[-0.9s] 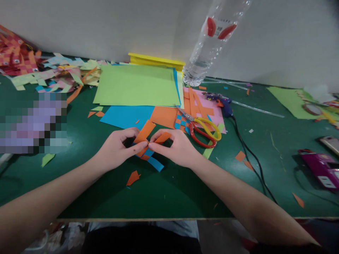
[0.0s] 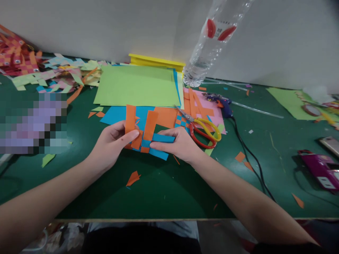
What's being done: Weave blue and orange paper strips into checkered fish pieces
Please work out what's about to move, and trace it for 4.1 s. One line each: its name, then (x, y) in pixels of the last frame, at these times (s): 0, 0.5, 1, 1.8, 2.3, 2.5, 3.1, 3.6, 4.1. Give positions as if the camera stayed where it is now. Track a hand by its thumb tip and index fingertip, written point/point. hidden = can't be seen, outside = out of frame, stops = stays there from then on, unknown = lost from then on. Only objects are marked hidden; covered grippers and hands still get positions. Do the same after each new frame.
blue and orange woven paper piece: (144, 140) (146, 140) (146, 141) (144, 140) (143, 136) (146, 138) (151, 137) stops
scissors with red and yellow handles: (194, 123) (194, 123) (194, 123) (194, 123) (194, 123) (194, 123) (192, 120) (200, 104) (181, 119)
left hand: (138, 131)/(137, 131) (140, 133)/(141, 132) (145, 138)/(144, 134) (144, 136)/(142, 137) (140, 131)/(139, 129) (141, 132)/(139, 130) (144, 135)/(143, 136) (142, 130)/(143, 132) (139, 129)/(140, 130)
right hand: (149, 147)/(152, 145) (150, 148)/(156, 150) (151, 148)/(162, 151) (149, 147)/(153, 147) (205, 105)/(200, 104) (201, 120)/(203, 116) (196, 131)/(203, 128) (204, 123)/(215, 110) (193, 135)/(198, 119)

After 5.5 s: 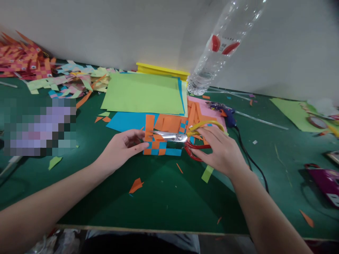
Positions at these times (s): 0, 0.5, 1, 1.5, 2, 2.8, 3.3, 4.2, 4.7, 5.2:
blue and orange woven paper piece: (158, 144) (157, 145) (153, 145) (152, 141) (152, 140) (149, 140) (149, 140) (154, 148) (156, 152) (156, 152)
scissors with red and yellow handles: (183, 138) (183, 138) (184, 139) (187, 138) (189, 139) (184, 140) (188, 133) (180, 143) stops
small rectangular orange paper offcut: hidden hidden (158, 141) (161, 144) (161, 138) (157, 146) (161, 150) (162, 162) (162, 170) (162, 170)
left hand: (150, 144)/(148, 138) (149, 143)/(146, 149) (150, 142)/(146, 149) (146, 139)/(145, 142) (147, 138)/(148, 138) (144, 136)/(146, 135) (143, 136)/(146, 133) (149, 145)/(153, 143) (151, 149)/(150, 155) (151, 149)/(160, 146)
right hand: (192, 145)/(190, 130) (192, 145)/(191, 131) (193, 143)/(193, 132) (196, 143)/(198, 133) (193, 148)/(199, 134) (191, 147)/(193, 133) (197, 141)/(196, 128) (187, 152)/(190, 134) (186, 153)/(188, 136) (185, 154)/(188, 136)

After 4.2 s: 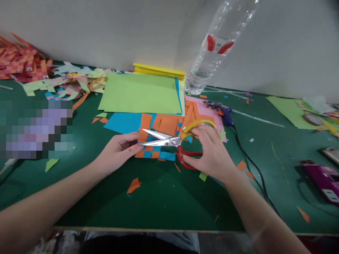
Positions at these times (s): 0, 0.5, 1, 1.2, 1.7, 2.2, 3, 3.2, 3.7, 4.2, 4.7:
blue and orange woven paper piece: (151, 147) (152, 151) (153, 151) (153, 152) (153, 151) (152, 147) (149, 144) (150, 148) (149, 146) (144, 142) (143, 141)
scissors with red and yellow handles: (176, 142) (176, 144) (175, 143) (175, 143) (176, 142) (181, 138) (198, 121) (197, 124) (189, 134) (183, 141) (187, 139)
small rectangular orange paper offcut: (158, 162) (159, 169) stops
left hand: (146, 145)/(150, 143) (148, 149)/(147, 155) (148, 148)/(157, 146) (149, 149)/(155, 147) (150, 147)/(157, 143) (147, 144)/(153, 140) (144, 145)/(144, 144) (144, 151)/(142, 150) (142, 147)/(141, 149) (139, 145)/(135, 141) (137, 140)/(134, 140)
right hand: (184, 151)/(186, 133) (183, 152)/(185, 135) (182, 153)/(184, 136) (183, 153)/(184, 135) (185, 152)/(183, 135) (189, 146)/(189, 132) (200, 137)/(205, 124) (200, 138)/(203, 126) (193, 145)/(196, 130) (189, 148)/(192, 132) (195, 144)/(197, 131)

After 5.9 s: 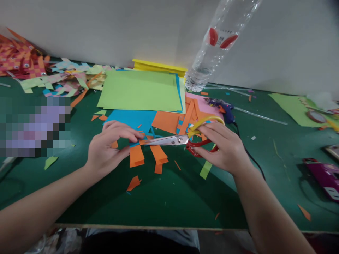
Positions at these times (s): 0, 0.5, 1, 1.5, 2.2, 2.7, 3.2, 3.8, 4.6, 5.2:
left hand: (139, 142)/(136, 141) (139, 143)/(138, 142) (141, 144)/(137, 143) (141, 145)/(139, 143) (142, 146)/(139, 144) (141, 146)/(138, 144) (144, 146)/(139, 146) stops

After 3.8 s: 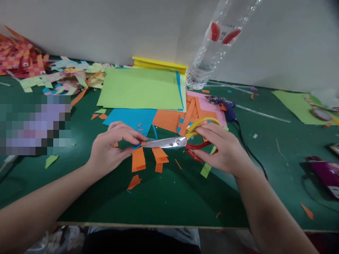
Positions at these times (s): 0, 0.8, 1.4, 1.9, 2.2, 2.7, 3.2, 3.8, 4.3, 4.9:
blue and orange woven paper piece: (143, 146) (145, 145) (147, 144) (147, 142) (147, 136) (143, 131) (142, 131) (143, 133) (143, 132) (143, 138)
scissors with red and yellow handles: (183, 142) (183, 142) (190, 134) (201, 120) (211, 112) (209, 113) (211, 111) (211, 111) (210, 113) (181, 135)
left hand: (142, 144)/(139, 147) (145, 145)/(139, 148) (143, 145)/(139, 147) (143, 146)/(139, 145) (142, 139)/(139, 131) (138, 129)/(136, 121) (139, 130)/(135, 122) (137, 129)/(139, 125) (138, 131)/(138, 127) (139, 134)/(138, 133)
right hand: (193, 146)/(190, 132) (194, 146)/(192, 134) (199, 142)/(199, 127) (204, 134)/(209, 118) (206, 130)/(216, 113) (203, 131)/(217, 114) (204, 130)/(219, 114) (204, 130)/(220, 114) (203, 132)/(218, 114) (190, 144)/(190, 127)

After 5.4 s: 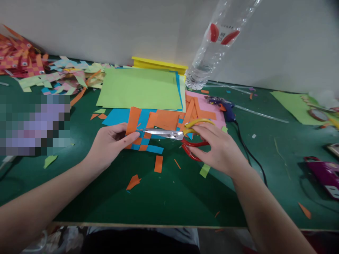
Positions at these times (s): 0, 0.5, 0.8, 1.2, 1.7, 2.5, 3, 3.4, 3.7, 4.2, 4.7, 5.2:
right hand: (190, 144)/(187, 130) (188, 146)/(184, 131) (187, 147)/(185, 133) (188, 148)/(184, 134) (188, 148)/(185, 135) (187, 148)/(185, 135) (187, 149)/(184, 135) (187, 149)/(184, 134) (187, 149)/(184, 134) (188, 148)/(183, 134) (188, 148)/(183, 135) (191, 148)/(187, 132)

